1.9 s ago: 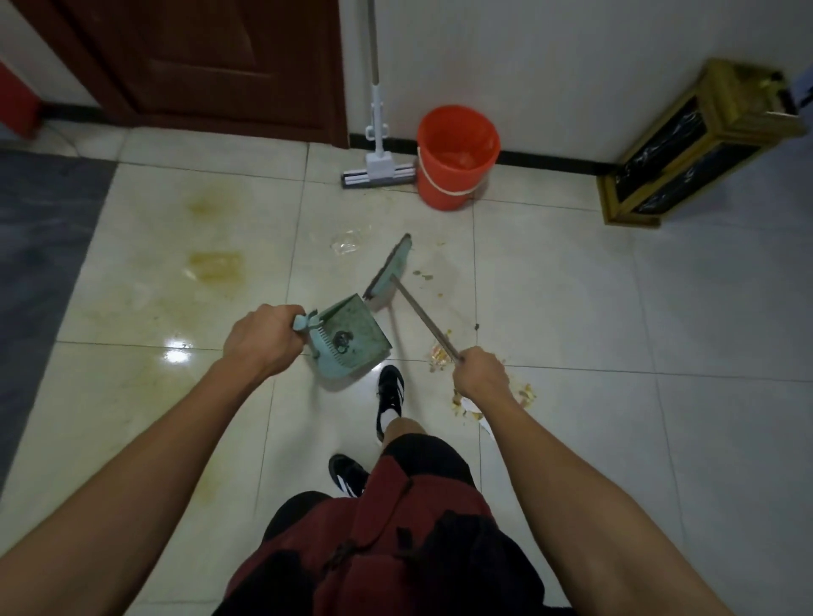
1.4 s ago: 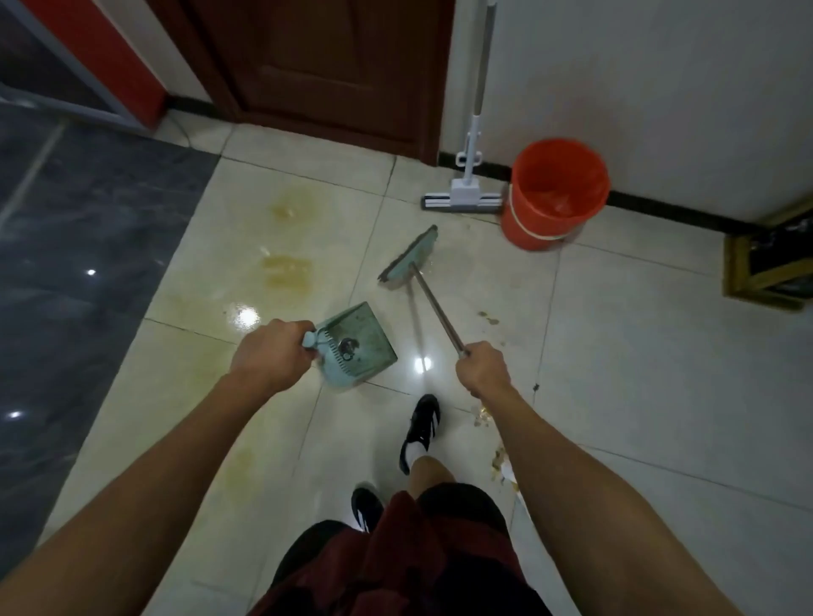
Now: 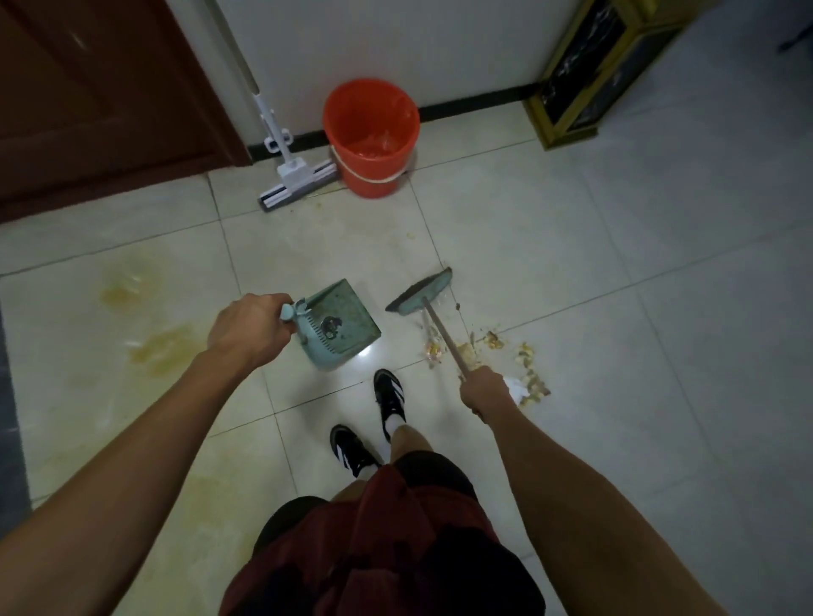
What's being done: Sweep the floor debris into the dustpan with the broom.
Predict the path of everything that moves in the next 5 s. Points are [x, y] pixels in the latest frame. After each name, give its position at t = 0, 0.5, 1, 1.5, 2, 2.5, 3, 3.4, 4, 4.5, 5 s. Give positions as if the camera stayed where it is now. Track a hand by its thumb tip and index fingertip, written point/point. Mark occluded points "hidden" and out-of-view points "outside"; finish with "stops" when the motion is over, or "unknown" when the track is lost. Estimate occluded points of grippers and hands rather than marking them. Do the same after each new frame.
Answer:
teal long-handled dustpan: [334, 325] [347, 331] [295, 271] [276, 199] [291, 212] [294, 247] [343, 277] [379, 287] [424, 335] [486, 375] [436, 358]
teal broom with yellow handle tip: [420, 292] [417, 274] [342, 208] [289, 143] [310, 171] [366, 215] [434, 282] [453, 265] [489, 321] [566, 356] [498, 337]
left hand: [292, 322]/[288, 320] [302, 327]/[299, 325] [247, 278]/[243, 280] [223, 222]/[216, 224] [234, 231]/[225, 231] [245, 250]/[245, 248] [305, 260]/[303, 257] [347, 268]/[343, 266] [404, 312]/[402, 311] [470, 344]/[467, 340] [422, 326]/[420, 321]
right hand: [471, 386]/[473, 386] [466, 379]/[461, 377] [415, 301]/[410, 311] [364, 225]/[361, 235] [370, 254]/[373, 256] [426, 303]/[423, 307] [471, 382]/[471, 383] [478, 387]/[475, 389] [531, 433]/[526, 428] [591, 472]/[589, 464] [535, 464]/[536, 455]

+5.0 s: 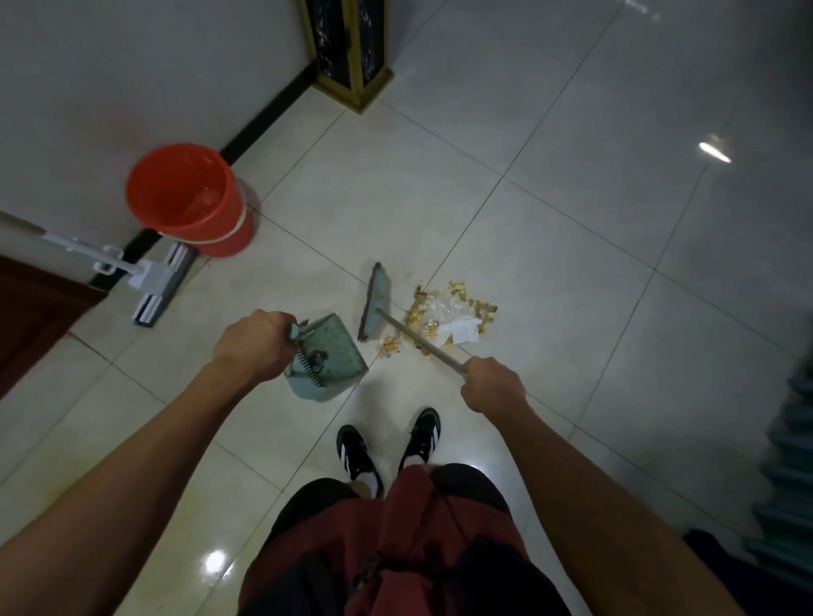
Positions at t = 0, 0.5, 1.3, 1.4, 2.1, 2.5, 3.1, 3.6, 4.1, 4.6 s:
teal long-handled dustpan: [325, 358] [322, 387] [375, 359] [359, 347] [284, 264] [322, 275] [373, 281] [385, 189] [394, 189] [419, 161]
teal broom with yellow handle tip: [375, 302] [385, 353] [425, 304] [411, 283] [340, 216] [417, 262] [469, 260] [468, 222] [473, 228] [514, 222]
left hand: [291, 341]/[289, 338] [294, 377]/[292, 373] [338, 356]/[337, 350] [323, 340]/[323, 335] [251, 260]/[256, 254] [287, 272]/[289, 266] [330, 265]/[335, 260] [349, 180]/[352, 178] [367, 168]/[373, 169] [397, 139]/[403, 144]
right hand: [470, 382]/[469, 373] [487, 417]/[479, 403] [516, 394]/[513, 383] [500, 379]/[498, 370] [395, 295]/[397, 295] [453, 346]/[454, 347] [477, 363]/[474, 362] [446, 308]/[443, 312] [421, 320]/[411, 318] [453, 290]/[455, 293]

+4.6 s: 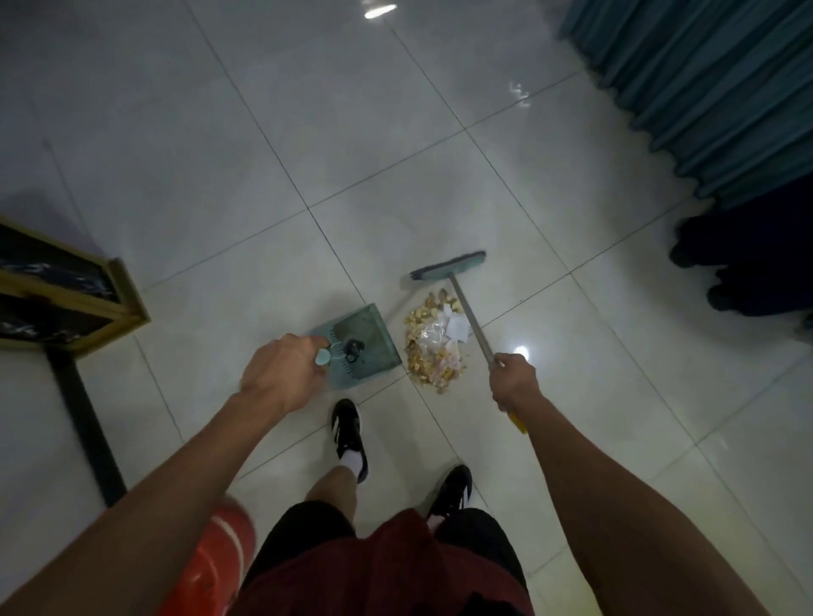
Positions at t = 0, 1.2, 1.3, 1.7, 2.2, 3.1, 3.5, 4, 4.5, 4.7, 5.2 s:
teal long-handled dustpan: [356, 347] [375, 362] [375, 357] [371, 313] [358, 302] [340, 306] [329, 307] [296, 301] [286, 280] [287, 277] [298, 312]
teal broom with yellow handle tip: [448, 267] [501, 292] [504, 295] [503, 295] [486, 316] [374, 291] [370, 281] [376, 250] [353, 224] [361, 240] [379, 309]
pile of peel and paper scraps: [436, 339] [436, 339] [436, 339] [436, 339] [436, 339] [388, 343] [379, 334] [347, 325] stops
left hand: [320, 362]/[324, 354] [330, 359]/[336, 355] [333, 349]/[337, 347] [334, 312]/[343, 309] [325, 292]/[329, 291] [310, 305]/[317, 300] [297, 302]/[297, 298] [267, 281]/[259, 274] [249, 267]/[241, 262] [255, 264]/[250, 259] [269, 293]/[261, 290]
right hand: [499, 369]/[493, 364] [476, 443]/[477, 438] [484, 435]/[485, 435] [477, 420]/[480, 420] [442, 421]/[453, 419] [364, 430]/[379, 407] [395, 430]/[409, 398] [384, 389]/[400, 364] [346, 332]/[360, 325] [347, 342]/[348, 340] [365, 426]/[361, 424]

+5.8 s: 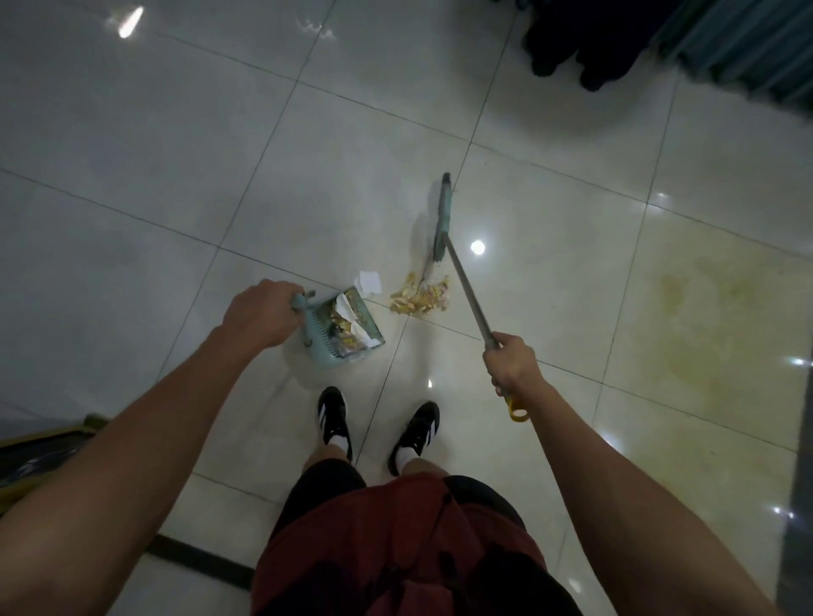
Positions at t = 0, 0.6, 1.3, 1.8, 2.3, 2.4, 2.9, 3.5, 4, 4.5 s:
teal long-handled dustpan: [340, 326] [308, 305] [291, 297] [292, 306] [272, 311] [263, 314] [225, 326] [240, 309] [281, 301] [271, 247]
teal broom with yellow handle tip: [443, 220] [447, 259] [372, 270] [315, 281] [314, 267] [311, 259] [279, 234] [346, 283] [373, 282] [394, 257]
pile of peel and paper scraps: [352, 323] [318, 302] [301, 292] [298, 301] [273, 304] [261, 306] [225, 319] [243, 306] [287, 298] [274, 244]
left hand: [302, 318]/[301, 311] [265, 296]/[259, 294] [248, 299]/[241, 301] [258, 307]/[253, 309] [232, 322]/[228, 323] [222, 322]/[217, 322] [175, 332]/[167, 330] [203, 299]/[196, 297] [233, 275]/[232, 272] [240, 216]/[240, 216]
right hand: [496, 350]/[490, 336] [472, 368]/[479, 365] [394, 389]/[399, 379] [370, 407]/[372, 396] [395, 392]/[392, 379] [392, 385]/[387, 375] [332, 333]/[337, 328] [374, 397]/[385, 385] [389, 401]/[400, 384] [364, 378]/[377, 370]

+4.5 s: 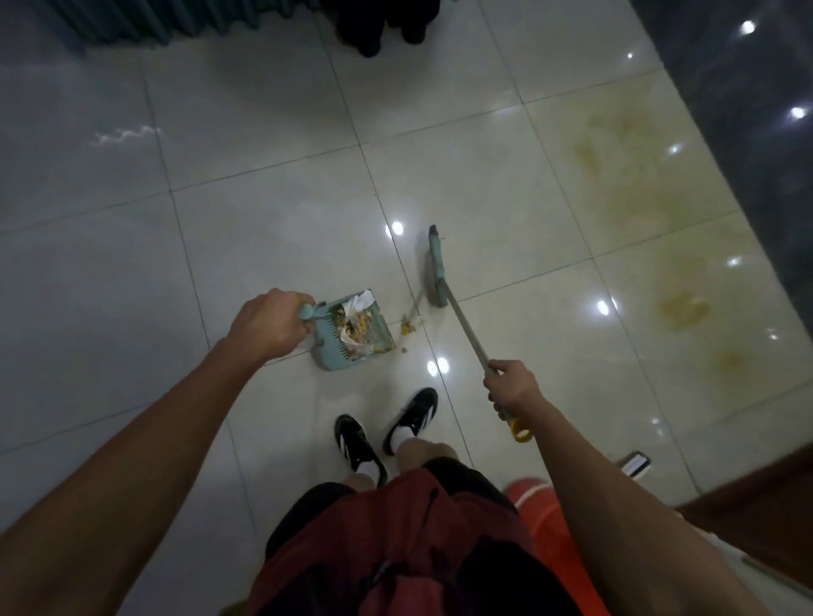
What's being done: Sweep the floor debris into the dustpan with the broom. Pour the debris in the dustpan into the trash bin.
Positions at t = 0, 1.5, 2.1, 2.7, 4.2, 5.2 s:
teal long-handled dustpan: [352, 330] [306, 274] [265, 278] [254, 229] [254, 252] [386, 496]
teal broom with yellow handle tip: [437, 268] [363, 277] [342, 326] [339, 249] [340, 270] [360, 553]
pile of peel and paper scraps: [357, 325] [315, 272] [273, 278] [263, 229] [261, 251] [395, 501]
left hand: [308, 324]/[309, 324] [277, 256]/[279, 253] [247, 240]/[244, 241] [241, 193]/[238, 193] [253, 208]/[247, 206] [397, 382]/[390, 381]
right hand: [493, 376]/[490, 364] [331, 420]/[348, 412] [257, 439]/[270, 435] [246, 369]/[275, 367] [239, 384]/[268, 385] [277, 590]/[281, 582]

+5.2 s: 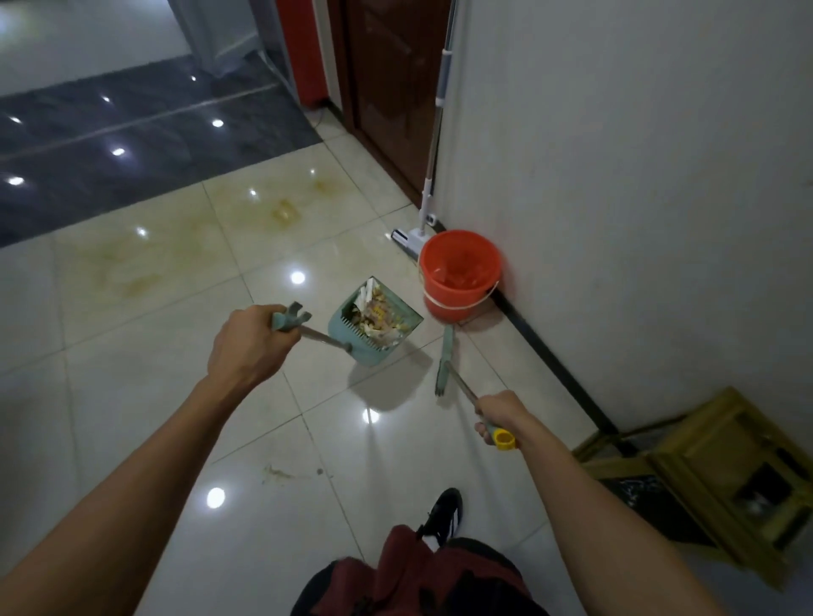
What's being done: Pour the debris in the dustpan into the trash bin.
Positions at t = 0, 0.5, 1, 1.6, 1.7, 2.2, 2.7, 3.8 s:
teal long-handled dustpan: [375, 321] [431, 247] [461, 193] [460, 193] [460, 192] [464, 197] [477, 186] [487, 196]
teal broom with yellow handle tip: [446, 361] [482, 352] [489, 320] [497, 309] [494, 309] [488, 314] [492, 313] [503, 320]
pile of peel and paper scraps: [377, 316] [408, 251] [440, 216] [454, 237] [456, 240] [451, 251] [471, 269] [472, 276]
left hand: [298, 324]/[299, 329] [359, 243]/[358, 245] [426, 201]/[427, 198] [449, 225]/[455, 221] [449, 224]/[456, 219] [453, 238]/[458, 240] [466, 249]/[471, 246] [479, 252]/[478, 250]
right hand: [484, 414]/[482, 416] [513, 381]/[504, 381] [528, 365]/[521, 368] [525, 367]/[519, 370] [525, 369]/[519, 371] [518, 376]/[509, 378] [516, 377]/[509, 377] [528, 379]/[518, 379]

